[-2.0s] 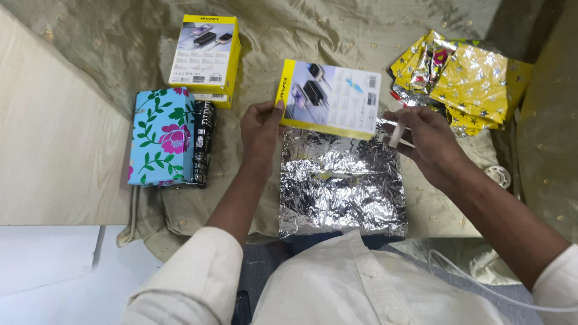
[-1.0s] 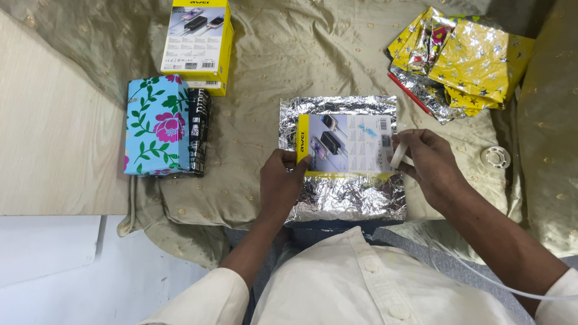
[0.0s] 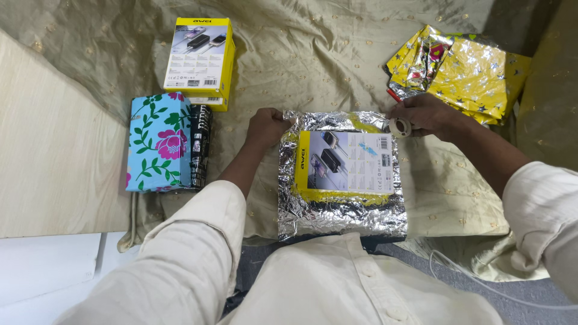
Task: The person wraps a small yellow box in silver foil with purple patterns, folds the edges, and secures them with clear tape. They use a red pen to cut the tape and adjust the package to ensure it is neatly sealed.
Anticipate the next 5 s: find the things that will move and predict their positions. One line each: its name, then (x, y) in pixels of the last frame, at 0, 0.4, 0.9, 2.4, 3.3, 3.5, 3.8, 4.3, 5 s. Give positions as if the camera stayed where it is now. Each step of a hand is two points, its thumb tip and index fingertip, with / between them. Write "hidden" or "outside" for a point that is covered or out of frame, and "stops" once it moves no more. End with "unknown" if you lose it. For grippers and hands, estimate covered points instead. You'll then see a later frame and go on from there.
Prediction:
yellow and white product box: (345, 162) (340, 121) (336, 121) (339, 133) (341, 132) (341, 134) (339, 131) (345, 129) (348, 128)
silver foil sheet with purple pattern: (341, 176) (341, 157) (346, 166) stops
roll of clear tape: (399, 126) (394, 82) (391, 126) (397, 150) (397, 151) (398, 153) (404, 147) (397, 142) (402, 145)
left hand: (293, 122)/(283, 122) (285, 84)/(277, 86) (303, 111)/(283, 111) (306, 153)/(295, 150) (307, 152)/(295, 149) (307, 152)/(293, 149) (306, 153)/(286, 124) (343, 167)/(300, 111) (332, 159)/(310, 123)
right hand: (392, 113)/(393, 118) (389, 66)/(388, 71) (396, 106)/(391, 113) (406, 134)/(392, 142) (407, 137)/(394, 145) (406, 137)/(393, 145) (407, 127)/(405, 133) (403, 125)/(398, 131) (406, 127)/(398, 132)

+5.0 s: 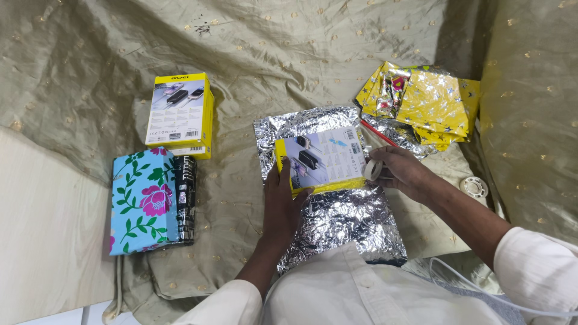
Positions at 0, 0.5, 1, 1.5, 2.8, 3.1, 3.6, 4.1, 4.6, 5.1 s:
roll of clear tape: (373, 169) (374, 169) (362, 148) hidden hidden hidden hidden (383, 144) (367, 126) (352, 110)
left hand: (311, 192)/(286, 160) (308, 192)/(287, 161) (310, 193)/(288, 159) (310, 143)/(288, 136) (312, 139)/(308, 136) (312, 160)/(320, 139) (335, 188)/(328, 147) (327, 196)/(326, 150) stops
right hand: (374, 152)/(368, 157) (375, 152)/(372, 157) (355, 123)/(358, 136) (328, 161)/(336, 153) (326, 166)/(330, 157) (327, 170)/(327, 159) (333, 156)/(338, 153) (368, 123)/(372, 134) (357, 122)/(364, 118) (349, 124)/(358, 111)

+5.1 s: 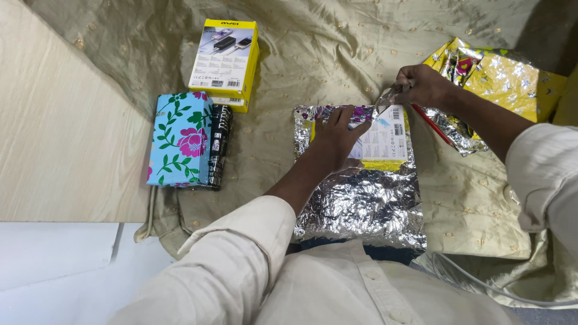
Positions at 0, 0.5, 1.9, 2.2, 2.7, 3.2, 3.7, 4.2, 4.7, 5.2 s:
roll of clear tape: (403, 87) (440, 105) (409, 137) (398, 137) (393, 148) (386, 154) (386, 151) (387, 149) (387, 147) (383, 150)
left hand: (357, 168)/(370, 122) (357, 167)/(368, 120) (374, 168)/(371, 118) (377, 149)/(372, 118) (374, 146)/(371, 118) (374, 160)/(371, 119) (375, 156)/(372, 118) (377, 156)/(371, 117) (379, 156)/(372, 117) (377, 151)/(374, 119)
right hand: (396, 103)/(411, 89) (425, 114)/(438, 116) (413, 128)/(408, 127) (402, 122)/(401, 125) (395, 151)/(397, 145) (382, 144)/(387, 142) (378, 134)/(378, 133) (382, 125)/(385, 123) stops

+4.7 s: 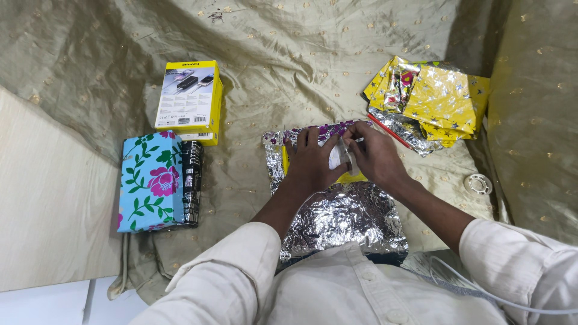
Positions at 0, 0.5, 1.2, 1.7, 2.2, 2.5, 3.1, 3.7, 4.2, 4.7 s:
right hand: (347, 143)/(350, 140) (346, 142)/(349, 138) (348, 142)/(351, 139) (346, 136)/(348, 132) (346, 136)/(349, 133) (346, 137)/(350, 131) (347, 132)/(358, 125) (348, 139)/(355, 133) (348, 142)/(351, 132) (349, 142)/(348, 134)

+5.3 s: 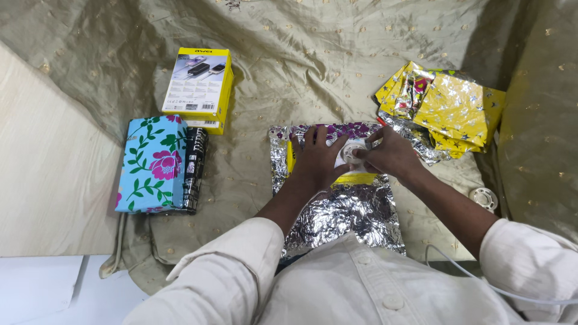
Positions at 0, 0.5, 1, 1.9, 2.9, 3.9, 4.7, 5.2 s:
roll of clear tape: (354, 154) (352, 154) (347, 159) (352, 175) (356, 163) stops
red pen: (383, 123) (383, 123) (383, 123) (383, 123) (394, 132) (362, 116) (356, 111) (357, 122)
left hand: (351, 169)/(346, 135) (349, 168)/(344, 133) (349, 167)/(345, 133) (343, 158)/(344, 140) (350, 154)/(342, 142) (353, 152)/(341, 143) (343, 142)/(334, 138) (344, 147)/(332, 140)
right hand: (356, 154)/(374, 144) (355, 149)/(363, 142) (348, 152)/(365, 139) (349, 145)/(364, 147) (405, 147)/(407, 142) (356, 134)/(358, 131) (347, 136)/(362, 106) (345, 142)/(362, 84)

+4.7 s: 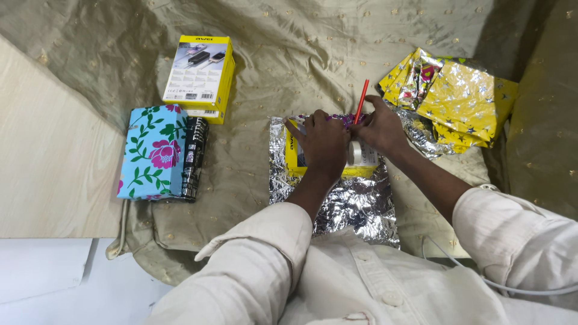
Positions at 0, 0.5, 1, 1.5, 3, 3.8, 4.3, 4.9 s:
red pen: (360, 103) (360, 115) (360, 124) (361, 106) (364, 111) (364, 107) stops
left hand: (346, 135)/(336, 131) (347, 140)/(334, 133) (348, 137)/(334, 131) (351, 136)/(333, 129) (358, 140)/(344, 123) (362, 144)/(343, 122) (359, 141)/(344, 122) (357, 138)/(343, 120)
right hand: (350, 129)/(366, 98) (348, 135)/(367, 75) (362, 112)/(387, 77) (354, 104)/(371, 82) (359, 105)/(377, 85) (360, 101)/(378, 73) stops

